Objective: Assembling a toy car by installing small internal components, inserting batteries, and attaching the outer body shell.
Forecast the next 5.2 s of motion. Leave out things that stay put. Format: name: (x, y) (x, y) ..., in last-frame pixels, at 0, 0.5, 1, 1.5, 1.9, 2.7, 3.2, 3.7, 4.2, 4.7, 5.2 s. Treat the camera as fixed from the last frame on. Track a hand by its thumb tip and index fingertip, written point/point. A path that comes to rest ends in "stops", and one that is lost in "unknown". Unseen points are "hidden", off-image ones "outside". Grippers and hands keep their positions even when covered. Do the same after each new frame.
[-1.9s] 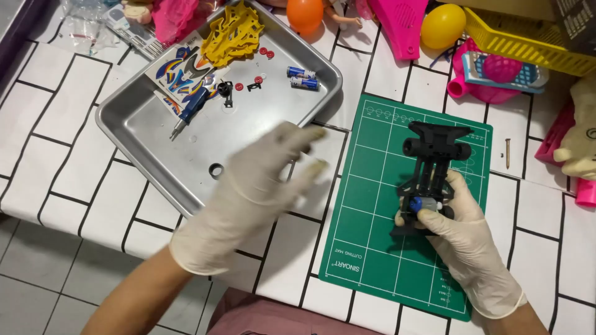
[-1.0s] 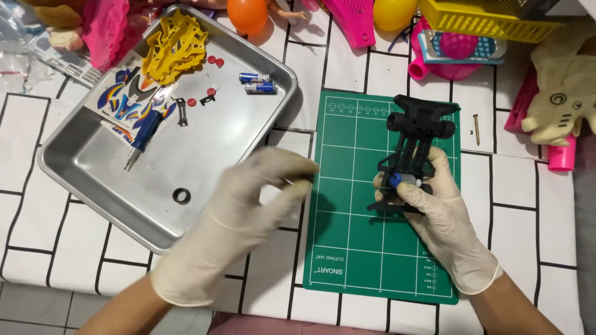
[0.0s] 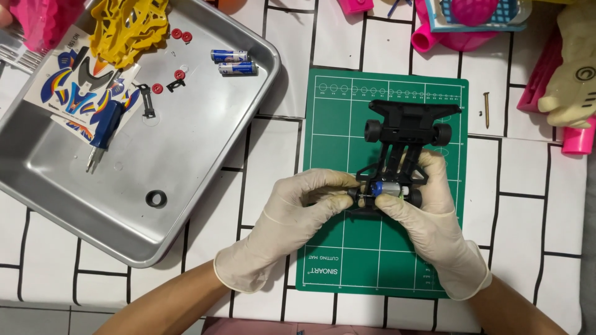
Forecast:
black toy car chassis: (399, 158) (400, 159) (397, 160) (396, 160) (393, 160) (392, 161) (390, 162) (389, 162) (388, 163) (387, 163) (400, 161)
small black wheel hub: (353, 193) (353, 200) (355, 203) (356, 205) (356, 204) (356, 205) hidden hidden hidden hidden (361, 204)
left hand: (351, 201)/(356, 181) (353, 209)/(356, 191) (355, 214)/(354, 193) (356, 215)/(355, 195) (356, 217)/(355, 193) (356, 217)/(353, 195) (354, 224)/(355, 207) (356, 215)/(358, 206) (359, 221)/(356, 204) (360, 219)/(355, 204) (369, 221)/(353, 191)

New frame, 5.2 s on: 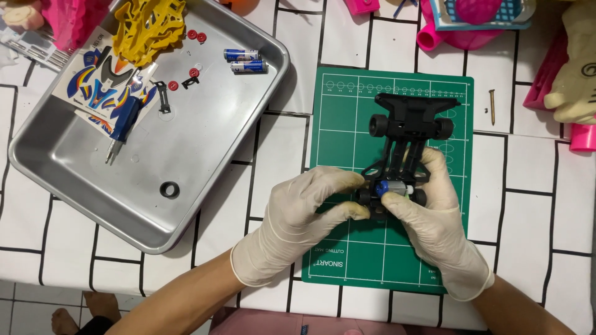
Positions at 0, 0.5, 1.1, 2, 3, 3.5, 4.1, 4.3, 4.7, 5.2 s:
black toy car chassis: (402, 155) (419, 153) (412, 147) (412, 108) (397, 97) (394, 90) (392, 95) (393, 97) (392, 97) (393, 103)
small black wheel hub: (364, 195) (378, 189) (373, 184) (370, 146) hidden hidden hidden hidden hidden hidden
black rubber tire: (170, 190) (189, 193) (224, 200) (360, 147) (355, 137) (351, 131) (351, 136) stops
left hand: (372, 211)/(356, 182) (186, 178)/(179, 161) (227, 218)/(234, 183) (358, 155)/(361, 134) (353, 148)/(350, 123) (342, 140)/(343, 117) (345, 147)/(344, 127) (354, 147)/(344, 126) stops
right hand: (388, 197)/(402, 153) (384, 200)/(419, 148) (383, 192)/(411, 142) (374, 150)/(411, 108) (364, 139)/(397, 96) (357, 137)/(390, 89) (361, 140)/(388, 95) (354, 145)/(390, 102) (358, 142)/(392, 100) (355, 147)/(391, 106)

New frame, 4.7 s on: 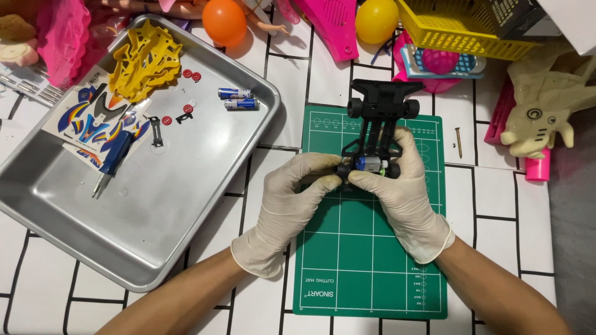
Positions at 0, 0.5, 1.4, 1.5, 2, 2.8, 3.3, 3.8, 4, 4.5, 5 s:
left hand: (343, 179)/(337, 159) (343, 180)/(335, 161) (348, 183)/(341, 164) (349, 183)/(342, 166) (344, 175)/(338, 154) (345, 183)/(334, 167) (345, 183)/(335, 168) (340, 181)/(331, 161) (342, 183)/(333, 163) (341, 190)/(335, 176) (342, 182)/(338, 165)

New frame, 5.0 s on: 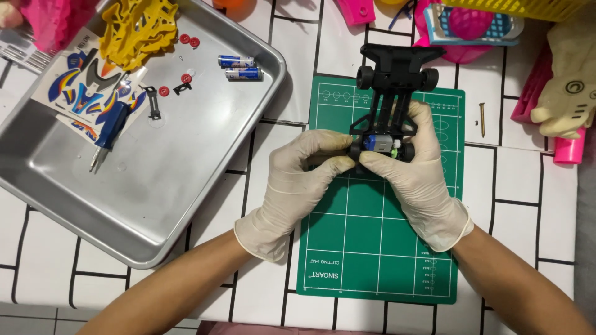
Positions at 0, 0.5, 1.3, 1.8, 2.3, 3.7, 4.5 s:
black toy car chassis: (389, 111) (379, 126) (373, 140) stops
black rubber tire: (355, 152) (344, 153) (349, 169) (348, 170) (348, 170) (348, 170) hidden
blue and white AA battery: (243, 73) (243, 73) (243, 73) (243, 73) (250, 74) (404, 121) (402, 120)
left hand: (353, 162)/(349, 143) (343, 163)/(343, 146) (211, 115)/(249, 73) (244, 81)/(243, 68) (238, 82)/(251, 64) (355, 127)/(365, 108) (353, 140)/(362, 108)
right hand: (361, 155)/(389, 108) (398, 138)/(387, 131) (390, 144)/(393, 136) (416, 117)/(414, 114) (423, 115)/(418, 112) (406, 112)/(416, 98) (412, 122)/(414, 103)

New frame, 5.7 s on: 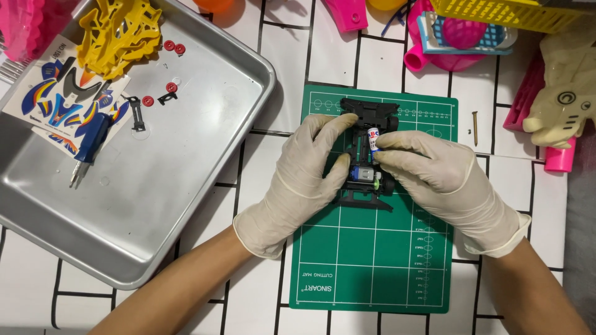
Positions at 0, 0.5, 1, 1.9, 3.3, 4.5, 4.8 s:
left hand: (341, 154)/(351, 115) (338, 152)/(362, 137) (347, 157)/(371, 156) (343, 156)/(368, 156) (339, 156)/(354, 146) (338, 153)/(358, 137) (339, 154)/(357, 137)
right hand: (388, 161)/(379, 158) (377, 157)/(378, 153) (376, 158)/(380, 153) (371, 163)/(380, 158) (374, 160)/(376, 156) (376, 155)/(371, 152) (384, 152)/(372, 154)

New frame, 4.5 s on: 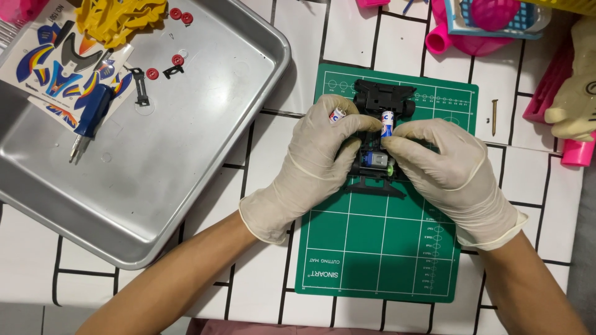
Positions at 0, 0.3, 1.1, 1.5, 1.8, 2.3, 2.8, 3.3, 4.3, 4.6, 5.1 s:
blue and white AA battery: (336, 115) (336, 115) (335, 103) (353, 114) (379, 124) (387, 140) (379, 130) stops
left hand: (354, 138)/(377, 121) (355, 139)/(377, 122) (340, 109)/(353, 85) (367, 130)/(353, 96) (379, 143)/(382, 133) (387, 149)/(389, 135) (362, 140)/(365, 126) (368, 158)/(365, 139) stops
right hand: (393, 142)/(389, 138) (402, 140)/(390, 140) (427, 118)/(426, 115) (437, 117)/(437, 114) (403, 149)/(403, 136) (389, 153)/(394, 139) (384, 135)/(384, 139) (384, 136)/(380, 140) (393, 135)/(378, 139) (385, 137)/(379, 139) (386, 138)/(379, 141)

